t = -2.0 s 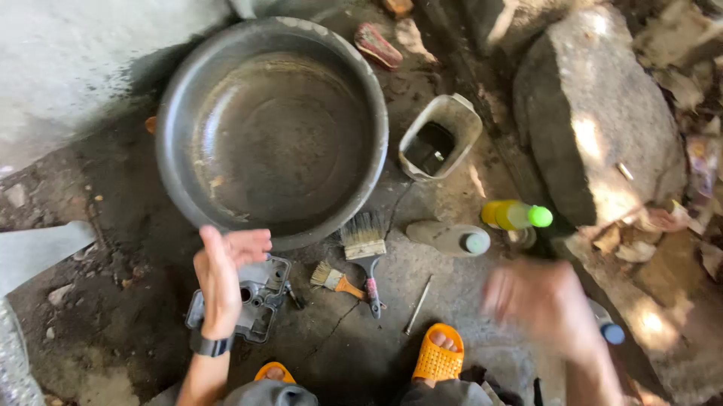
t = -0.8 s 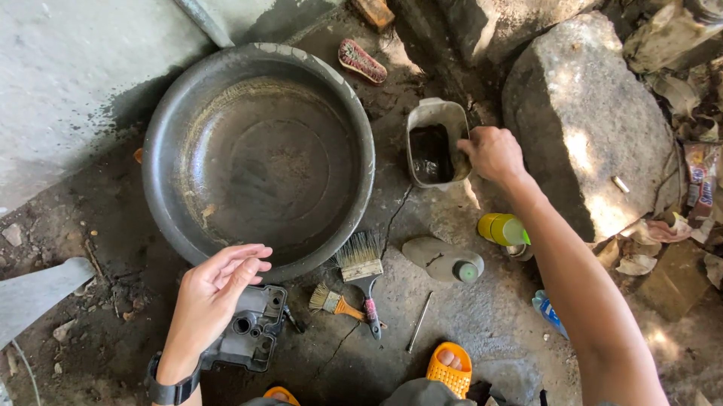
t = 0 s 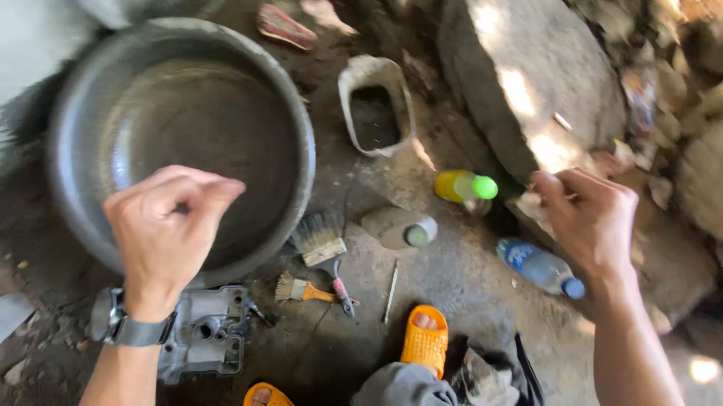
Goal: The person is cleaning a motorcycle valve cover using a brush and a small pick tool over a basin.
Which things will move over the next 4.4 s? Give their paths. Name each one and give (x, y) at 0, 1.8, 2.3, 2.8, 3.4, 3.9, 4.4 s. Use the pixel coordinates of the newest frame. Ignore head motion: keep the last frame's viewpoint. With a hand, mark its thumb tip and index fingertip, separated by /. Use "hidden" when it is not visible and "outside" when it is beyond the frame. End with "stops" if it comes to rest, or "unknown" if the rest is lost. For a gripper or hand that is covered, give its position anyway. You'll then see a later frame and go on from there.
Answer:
metal valve cover: (198, 330) (198, 330) (198, 330) (200, 350) (237, 367) (236, 202) (154, 279)
left hand: (234, 184)/(226, 189) (137, 246)/(75, 198) (118, 343)/(101, 331) (175, 364)/(160, 372) (175, 391)/(160, 378) (90, 327)/(52, 304) (131, 349)/(130, 315)
right hand: (540, 183)/(547, 188) outside unknown

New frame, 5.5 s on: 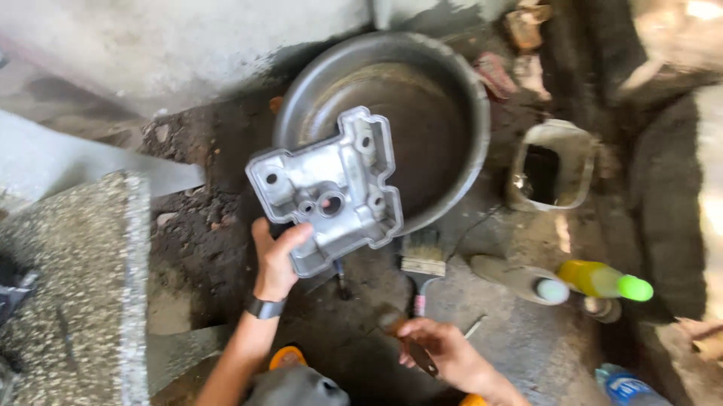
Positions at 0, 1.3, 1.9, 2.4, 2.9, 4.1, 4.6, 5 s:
metal valve cover: (328, 194) (334, 137) (340, 133) (332, 133) (330, 132) (343, 135) (338, 132) (337, 135)
small orange-handled brush: (407, 338) (402, 151) (387, 148) (371, 150) (365, 156) (380, 153) (372, 145) (377, 144)
left hand: (304, 228)/(304, 206) (332, 168)/(322, 163) (340, 164)/(329, 152) (334, 168)/(324, 161) (330, 167)/(320, 154) (339, 174)/(321, 151) (337, 170)/(320, 150) (335, 174)/(321, 157)
right hand: (412, 354)/(397, 337) (418, 166)/(406, 146) (390, 171)/(377, 151) (383, 169)/(370, 147) (378, 172)/(366, 155) (378, 171)/(367, 158) (383, 161)/(373, 146) (381, 166)/(369, 154)

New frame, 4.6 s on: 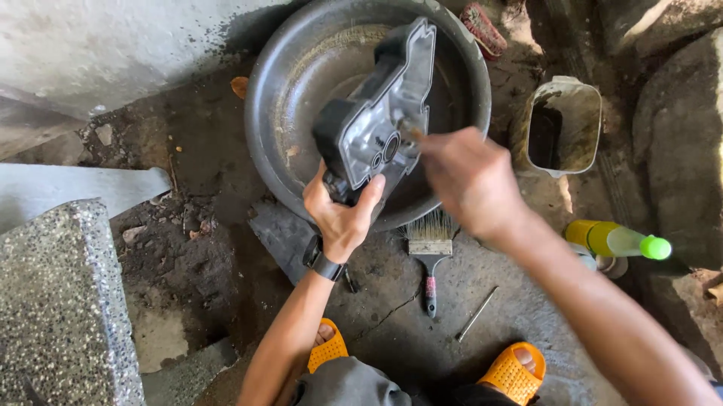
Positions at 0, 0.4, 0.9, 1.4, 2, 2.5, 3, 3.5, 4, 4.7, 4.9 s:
metal valve cover: (378, 122) (377, 124) (374, 116) (371, 115) (370, 129) (378, 133) (382, 143) (398, 157) (398, 150) (396, 146) (392, 146)
small orange-handled brush: (420, 138) (426, 136) (418, 149) (424, 144) (427, 131) (431, 119) (442, 138) (446, 107) (446, 124) (433, 142) (427, 134)
left hand: (378, 176)/(357, 147) (376, 180)/(358, 155) (376, 176)/(359, 156) (374, 167)/(352, 143) (367, 176)/(352, 169) (366, 183)/(355, 167) (368, 185)/(357, 170) (392, 194)/(381, 172) (395, 188)/(373, 147) (394, 186)/(373, 147) (391, 187)/(371, 152)
right hand: (434, 162)/(424, 144) (432, 169)/(419, 154) (432, 165)/(422, 145) (434, 169)/(427, 150) (429, 155)/(424, 138) (436, 157)/(425, 141) (438, 162)/(435, 146) (458, 131)/(456, 117) (459, 161)/(445, 132) (466, 152)/(439, 135) (453, 150)/(433, 131)

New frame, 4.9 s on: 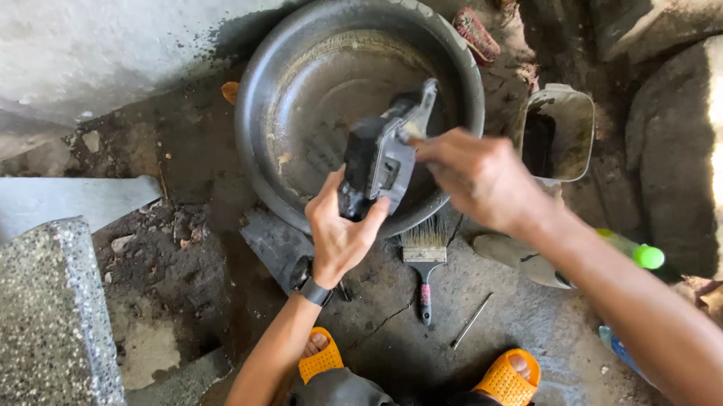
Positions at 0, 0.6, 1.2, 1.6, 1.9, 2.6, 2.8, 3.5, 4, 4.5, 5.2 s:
metal valve cover: (384, 156) (385, 151) (385, 154) (392, 153) (395, 153) (394, 158) (395, 162) (384, 150) (362, 135) (374, 135) (375, 140)
small orange-handled brush: (420, 143) (415, 152) (418, 155) (442, 147) (437, 150) (448, 133) (448, 121) (426, 145) (400, 173) (414, 168) (417, 178)
left hand: (383, 198)/(363, 162) (381, 200)/(362, 176) (383, 202)/(364, 176) (385, 200)/(366, 162) (388, 202)/(369, 162) (390, 206)/(372, 190) (390, 207)/(372, 192) (382, 197)/(365, 177) (367, 185)/(345, 162) (373, 190)/(351, 161) (370, 199)/(347, 173)
right hand: (447, 160)/(427, 141) (437, 161)/(425, 149) (443, 170)/(425, 144) (451, 177)/(436, 159) (447, 180)/(433, 158) (446, 153)/(440, 142) (449, 138)/(447, 126) (442, 141)/(442, 137) (410, 198)/(403, 178) (421, 186)/(411, 176) (428, 194)/(419, 174)

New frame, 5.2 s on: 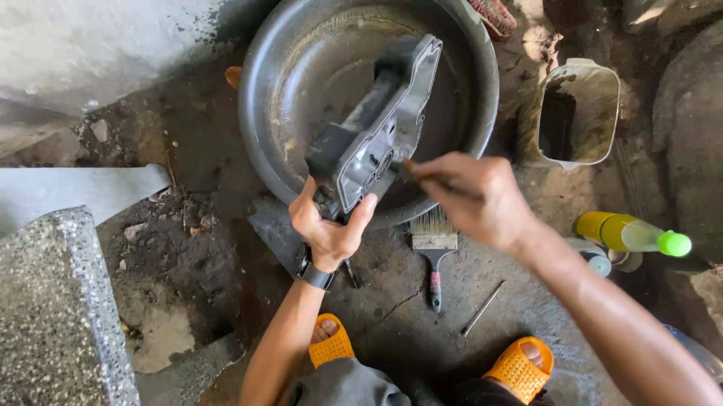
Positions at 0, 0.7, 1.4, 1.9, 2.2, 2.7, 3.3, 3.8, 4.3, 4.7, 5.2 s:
metal valve cover: (373, 133) (315, 124) (383, 127) (388, 129) (388, 131) (392, 134) (391, 135) (386, 137) (384, 133) (393, 136) (367, 156)
small orange-handled brush: (418, 171) (485, 165) (416, 194) (425, 190) (434, 175) (435, 185) (425, 197) (425, 198) (421, 199) (455, 159) (471, 164)
left hand: (369, 194)/(345, 167) (312, 154)/(287, 144) (379, 191)/(358, 145) (381, 191)/(358, 138) (382, 195)/(357, 142) (387, 196)/(360, 145) (389, 197)/(366, 156) (389, 199)/(357, 149) (386, 196)/(358, 156) (391, 196)/(363, 148) (366, 213)/(355, 192)
right hand: (430, 188)/(420, 168) (501, 173)/(499, 154) (425, 189)/(422, 186) (429, 187)/(427, 181) (427, 195)/(422, 187) (431, 212)/(425, 199) (439, 178)/(442, 177) (437, 182)/(438, 184) (434, 191)/(431, 190) (462, 153)/(462, 157) (478, 162)/(478, 155)

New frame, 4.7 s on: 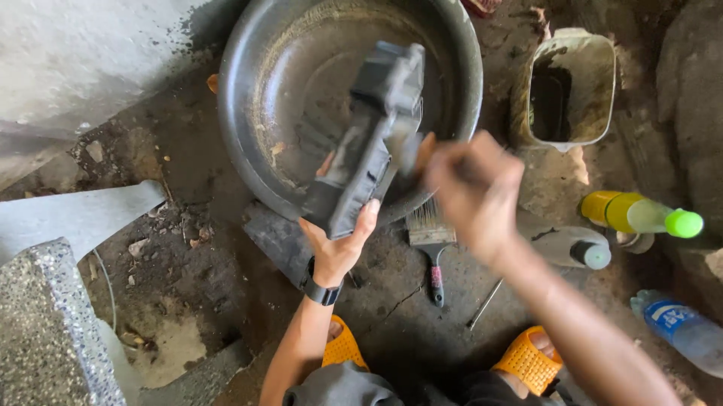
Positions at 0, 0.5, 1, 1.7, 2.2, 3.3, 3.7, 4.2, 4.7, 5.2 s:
metal valve cover: (368, 140) (350, 159) (351, 167) (351, 164) (359, 166) (353, 161) (354, 161) (367, 148) (360, 143) (357, 134)
small orange-handled brush: (435, 158) (452, 162) (415, 173) (407, 159) (410, 166) (423, 163) (419, 169) (407, 165) (407, 169) (409, 172)
left hand: (373, 200)/(338, 155) (353, 217)/(342, 196) (350, 225)/(337, 199) (344, 224)/(328, 189) (351, 223)/(343, 204) (352, 220)/(333, 197) (356, 216)/(347, 205) (370, 210)/(357, 196) (367, 207)/(353, 192) (364, 195)/(347, 185)
right hand: (442, 151)/(442, 155) (458, 160)/(458, 152) (422, 193)/(412, 173) (420, 183)/(408, 172) (422, 186)/(409, 175) (435, 193)/(424, 180) (422, 206)/(413, 195) (416, 201)/(404, 181) (423, 203)/(406, 178) (420, 195)/(410, 180)

